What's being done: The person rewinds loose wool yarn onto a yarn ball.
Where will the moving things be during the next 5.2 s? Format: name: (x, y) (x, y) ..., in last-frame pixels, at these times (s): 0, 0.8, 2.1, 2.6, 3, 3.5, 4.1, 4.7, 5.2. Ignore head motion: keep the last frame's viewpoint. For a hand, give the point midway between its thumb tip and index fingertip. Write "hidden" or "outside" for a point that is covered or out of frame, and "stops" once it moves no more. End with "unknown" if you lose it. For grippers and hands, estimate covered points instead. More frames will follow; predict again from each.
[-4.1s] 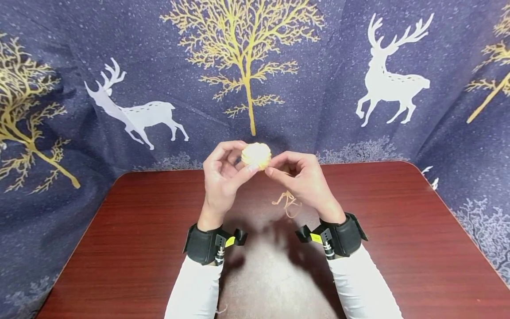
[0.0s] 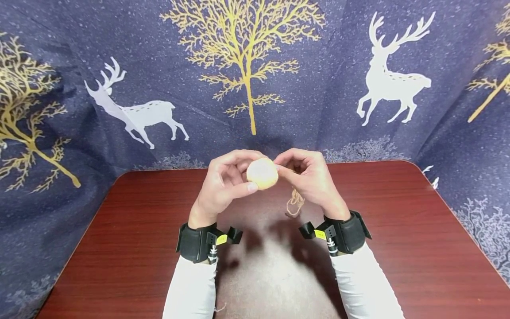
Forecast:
pale yellow yarn ball: (262, 174) (252, 152) (255, 161) (255, 153) (259, 162) (273, 182) (262, 161) (255, 153) (263, 167)
left hand: (259, 172) (248, 150) (249, 159) (252, 150) (263, 161) (274, 181) (257, 160) (254, 152) (264, 165)
right hand: (273, 168) (264, 173) (270, 169) (264, 173) (269, 170) (280, 162) (272, 167) (266, 174) (276, 167)

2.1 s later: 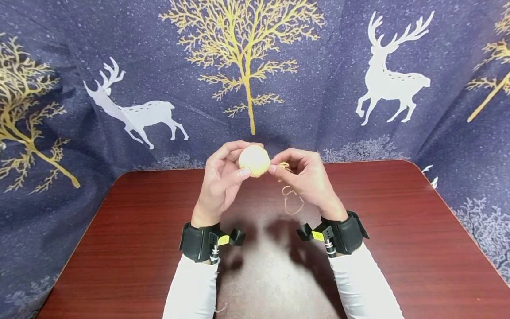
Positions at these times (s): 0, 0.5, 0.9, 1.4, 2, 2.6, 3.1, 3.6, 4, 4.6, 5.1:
pale yellow yarn ball: (254, 160) (254, 152) (259, 162) (273, 182) (261, 161) (255, 153) (262, 166) (273, 184) (265, 171) (253, 151) (261, 158)
left hand: (248, 159) (251, 150) (262, 160) (273, 181) (256, 160) (253, 152) (263, 164) (272, 182) (260, 171) (250, 151) (259, 156)
right hand: (269, 169) (264, 173) (268, 170) (280, 162) (272, 167) (265, 174) (276, 166) (283, 160) (275, 165) (263, 177) (267, 174)

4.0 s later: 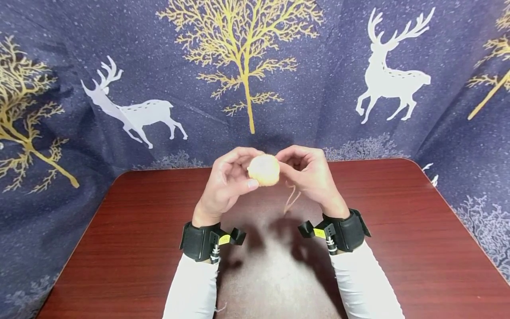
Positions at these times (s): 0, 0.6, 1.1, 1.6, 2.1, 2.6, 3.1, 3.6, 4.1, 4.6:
pale yellow yarn ball: (264, 170) (252, 150) (260, 157) (265, 170) (274, 182) (273, 181) (263, 159) (248, 149) (269, 172) (268, 169)
left hand: (259, 170) (248, 150) (258, 155) (270, 167) (275, 183) (273, 182) (258, 160) (246, 147) (270, 171) (265, 168)
right hand: (274, 164) (262, 176) (265, 173) (271, 169) (280, 162) (284, 156) (271, 164) (265, 173) (280, 159) (281, 157)

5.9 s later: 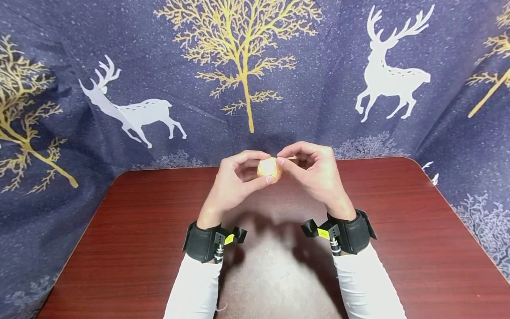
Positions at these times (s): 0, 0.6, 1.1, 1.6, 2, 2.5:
pale yellow yarn ball: (269, 169) (273, 176) (272, 166) (267, 155) (266, 156) (266, 180)
left hand: (269, 168) (272, 176) (267, 164) (259, 153) (261, 155) (266, 178)
right hand: (278, 159) (279, 158) (279, 159) (273, 159) (268, 162) (270, 183)

